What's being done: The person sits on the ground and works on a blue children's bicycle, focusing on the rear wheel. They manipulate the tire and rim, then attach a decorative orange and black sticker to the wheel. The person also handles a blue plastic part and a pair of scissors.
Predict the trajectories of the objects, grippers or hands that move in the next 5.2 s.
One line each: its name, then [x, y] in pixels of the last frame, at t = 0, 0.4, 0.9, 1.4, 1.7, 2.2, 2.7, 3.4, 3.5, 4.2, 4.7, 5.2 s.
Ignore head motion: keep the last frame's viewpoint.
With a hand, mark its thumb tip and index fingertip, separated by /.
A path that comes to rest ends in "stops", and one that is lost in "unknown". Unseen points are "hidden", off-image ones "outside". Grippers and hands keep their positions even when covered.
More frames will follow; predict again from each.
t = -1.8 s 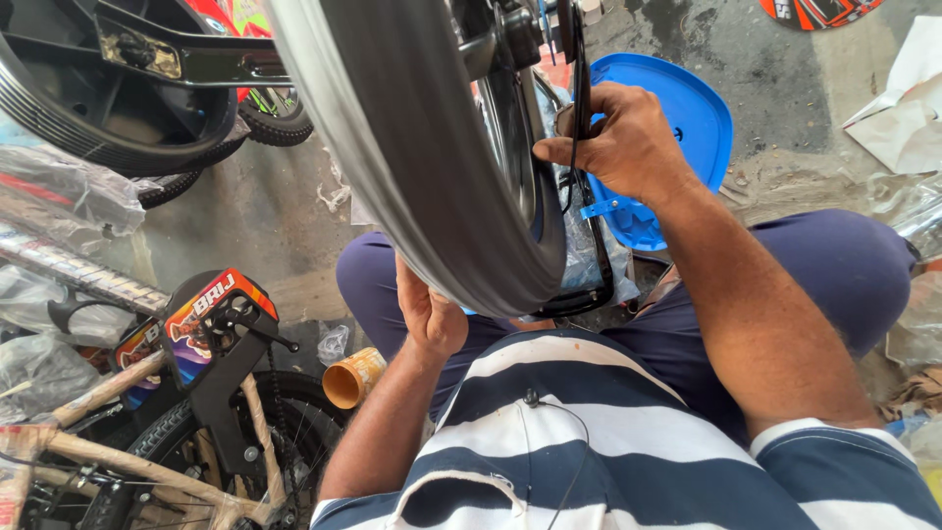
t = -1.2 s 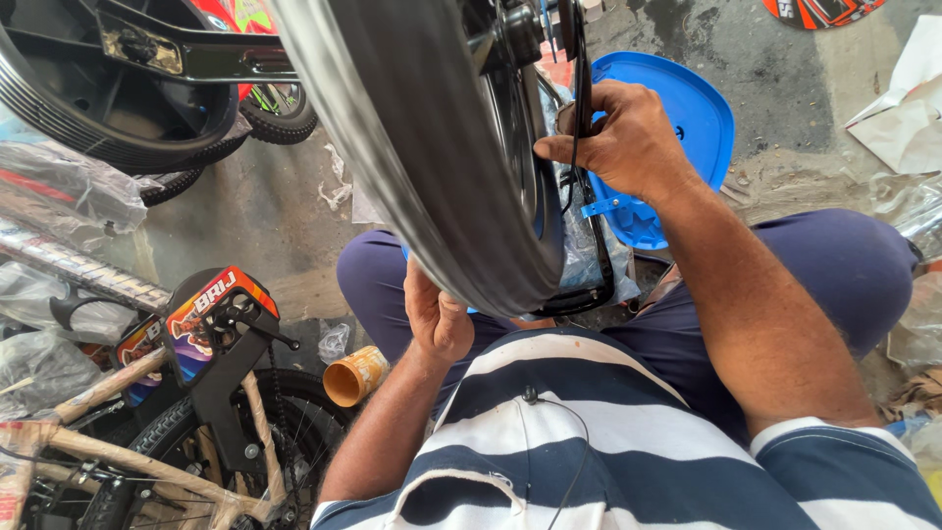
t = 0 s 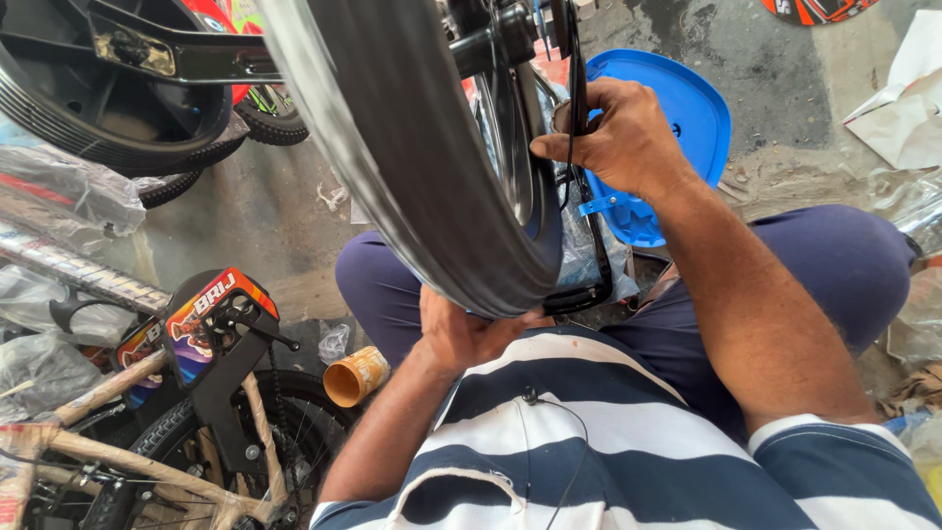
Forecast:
blue children's bicycle: [464, 110] [460, 110] [433, 112] [425, 109] [428, 107] [448, 107] stops
small metal spoke wrench: [564, 118] [561, 118] [579, 136] [508, 166] [491, 184] [506, 181] [510, 189] [520, 163] hidden hidden hidden hidden
left hand: [527, 301]/[494, 268] [497, 335]/[447, 225] [525, 302]/[483, 256] [516, 323]/[461, 265] [514, 325]/[465, 253] [496, 329]/[456, 219] [496, 333]/[454, 216] [507, 324]/[461, 208] [510, 321]/[465, 207] [481, 333]/[450, 206] [477, 326]/[443, 196] [477, 324]/[437, 196]
right hand: [537, 147]/[566, 135] [533, 149]/[563, 138] [565, 149]/[559, 131] [506, 174]/[502, 142] [491, 187]/[495, 153] [501, 192]/[494, 166] [514, 194]/[489, 168] [504, 190]/[515, 159] [498, 190]/[516, 157] [512, 205]/[488, 179] [510, 183]/[492, 159] [498, 167]/[486, 159]

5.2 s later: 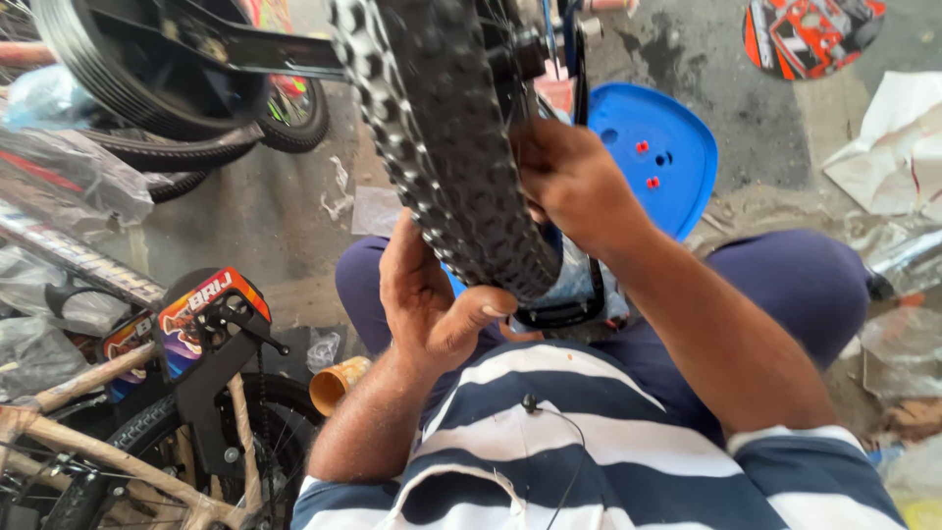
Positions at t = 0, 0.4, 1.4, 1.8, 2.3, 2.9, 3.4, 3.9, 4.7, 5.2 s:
blue children's bicycle: [474, 110] [478, 114] [474, 120] [477, 121] [476, 124] [473, 128] [475, 129] [472, 126] [531, 43] [531, 43]
small metal spoke wrench: hidden [549, 161] [556, 129] [557, 129] [559, 127] [555, 132] [554, 129] [553, 126] hidden hidden
left hand: [499, 313]/[461, 193] [523, 326]/[477, 215] [269, 134]/[313, 43] [298, 211]/[338, 86] [259, 186]/[322, 110] [414, 261]/[451, 209] [256, 152]/[276, 40] [417, 265]/[418, 208] [422, 258]/[423, 230] [575, 314]/[525, 236]
right hand: [512, 174]/[502, 165] [572, 146]/[576, 137] [540, 163]/[552, 133] [540, 162]/[557, 133] [538, 159]/[554, 137] [533, 161]/[553, 139] [532, 162]/[553, 138] [531, 162]/[554, 138] [603, 175]/[618, 121] [907, 264]/[921, 292]

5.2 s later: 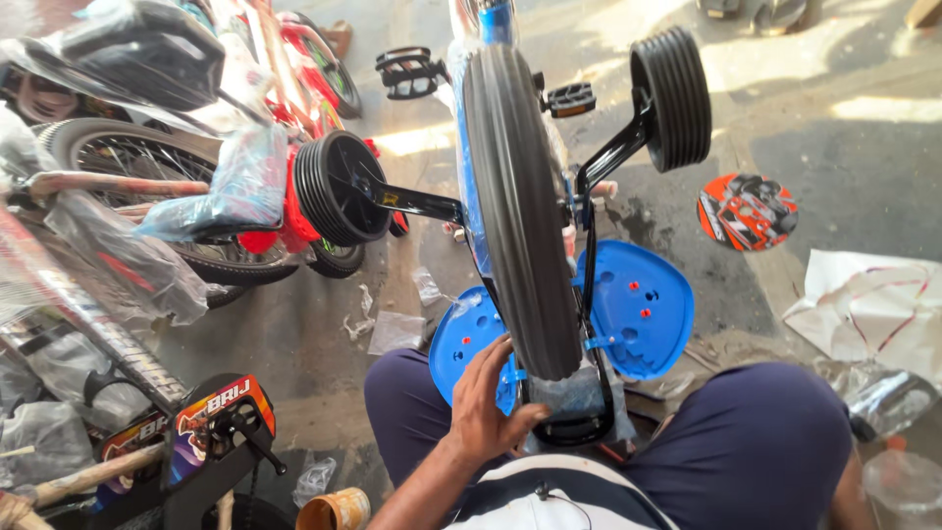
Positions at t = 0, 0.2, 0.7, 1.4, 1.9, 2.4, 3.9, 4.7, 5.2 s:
blue children's bicycle: [523, 213] [523, 213] [523, 213] [533, 241] [530, 252] [543, 259] [444, 241] [355, 244] [344, 264]
orange and black decorative disc: [746, 212] [746, 212] [746, 212] [746, 212] [746, 212] [746, 212] [746, 212] [746, 212] [708, 232]
left hand: [546, 409]/[508, 343] [552, 404]/[522, 347] [419, 258]/[401, 235] [409, 119]/[414, 104] [425, 175]/[420, 165] [438, 198]/[432, 176] [508, 367]/[400, 343] [406, 378]/[294, 371] unknown
right hand: [833, 406]/[854, 433] [834, 405]/[848, 430] [774, 314]/[761, 306] [560, 279]/[552, 272] [556, 285]/[554, 278] [548, 270]/[549, 260] [531, 301]/[539, 280] [726, 317]/[742, 302] [676, 294]/[702, 251]

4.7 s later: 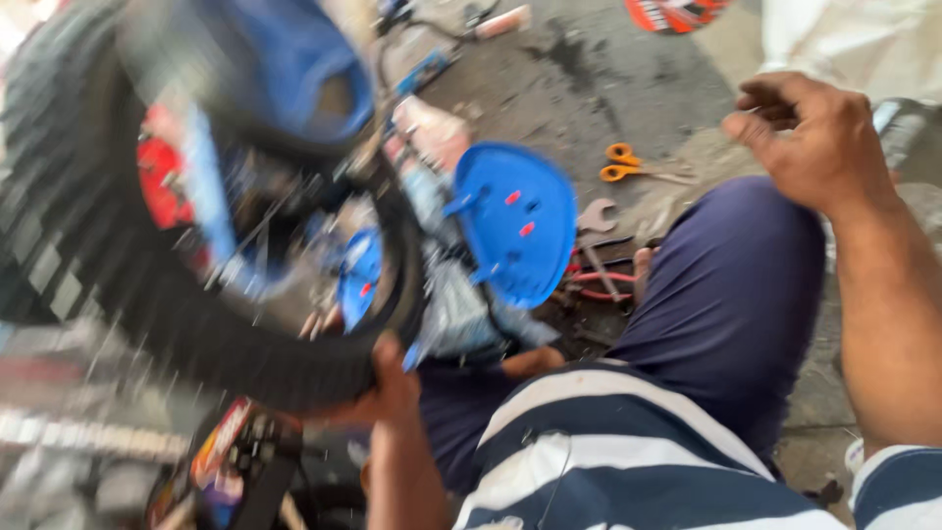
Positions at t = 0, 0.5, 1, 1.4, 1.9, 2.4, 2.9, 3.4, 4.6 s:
blue children's bicycle: [258, 206] [262, 214] [266, 220] [275, 175] [242, 189] [188, 188] [166, 200] [146, 202] outside
orange and black decorative disc: [674, 9] [684, 14] [687, 65] [714, 121] [716, 187] [688, 165] [651, 170] [660, 176] [329, 400]
right hand: [727, 132]/[743, 104] [659, 111]/[680, 45] [635, 123]/[657, 66] [661, 152]/[665, 105] [664, 201]/[700, 161] [638, 167]/[712, 124] [604, 142]/[637, 94] [610, 133]/[624, 98] [319, 310]/[262, 307]

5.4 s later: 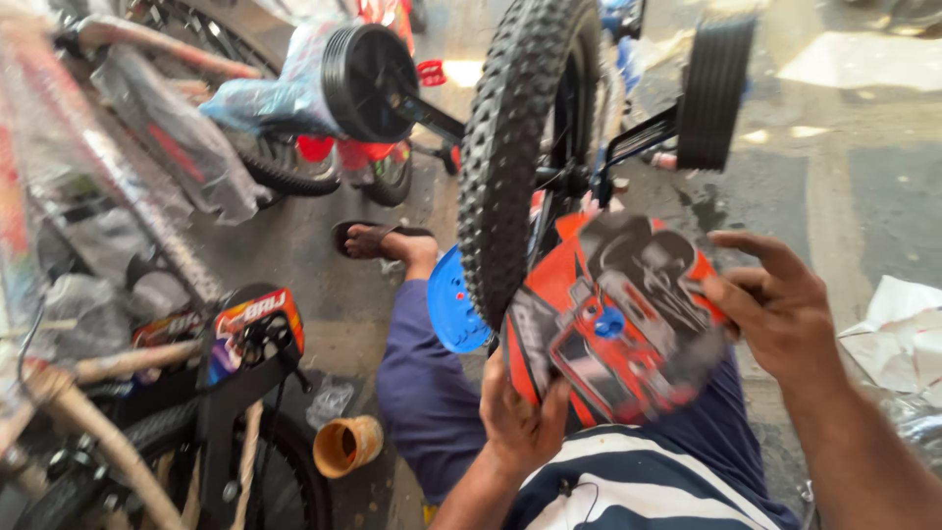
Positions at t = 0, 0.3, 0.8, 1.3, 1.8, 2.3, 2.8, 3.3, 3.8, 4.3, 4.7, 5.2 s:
orange and black decorative disc: [615, 321] [716, 391] [595, 335] [566, 300] [557, 276] [562, 294] [559, 285] [578, 269] [603, 192] stops
left hand: [566, 391]/[515, 351] [620, 429]/[604, 386] [598, 421]/[558, 356] [587, 354]/[573, 312] [592, 317]/[590, 280] [623, 322]/[629, 311] [595, 315]/[619, 306] [621, 334]/[627, 324] [497, 318]/[437, 273] [535, 266]/[440, 224] [539, 270]/[441, 231] [546, 307]/[459, 266]
right hand: [724, 285]/[722, 261] [838, 319]/[802, 295] [619, 313]/[613, 260] [556, 345]/[539, 274] [553, 309]/[538, 263] [544, 226]/[533, 187] [543, 234]/[540, 211] [533, 377]/[532, 284] [547, 285]/[551, 251] [562, 305]/[540, 275] [562, 285]/[546, 263] [546, 274]/[548, 259]

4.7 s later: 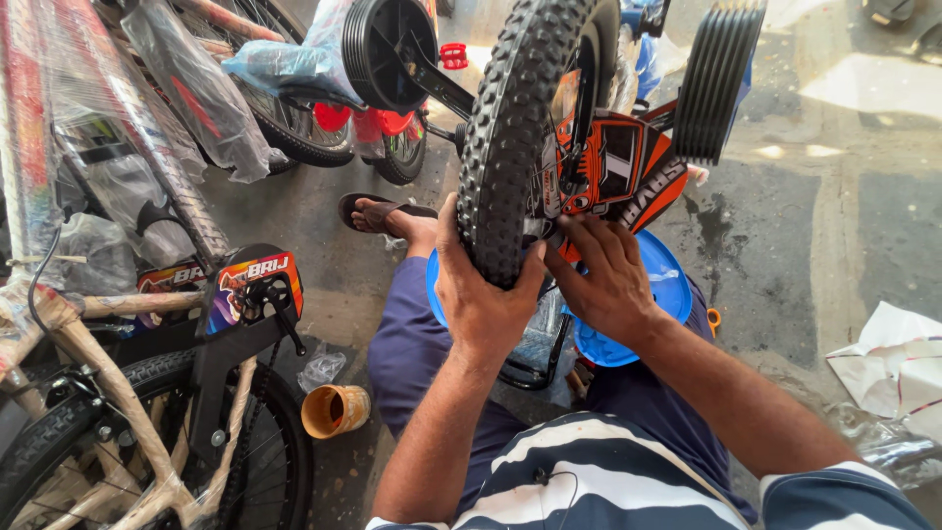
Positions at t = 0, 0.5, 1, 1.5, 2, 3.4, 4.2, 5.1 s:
orange and black decorative disc: [611, 180] [609, 178] [610, 179] [606, 183] [619, 186] [599, 186] [611, 197] [600, 207]
left hand: [541, 247]/[449, 198] [545, 285]/[464, 237] [544, 289]/[469, 244] [544, 287]/[469, 245] [548, 291]/[478, 242] [533, 287]/[463, 241] [531, 281]/[457, 234] [529, 249]/[476, 205]
right hand: [562, 270]/[549, 246] [548, 255]/[551, 239] [587, 270]/[568, 248] [574, 276]/[559, 261] [546, 276]/[548, 251] [585, 74]/[593, 75] [592, 68]/[608, 79] [587, 65]/[593, 63]

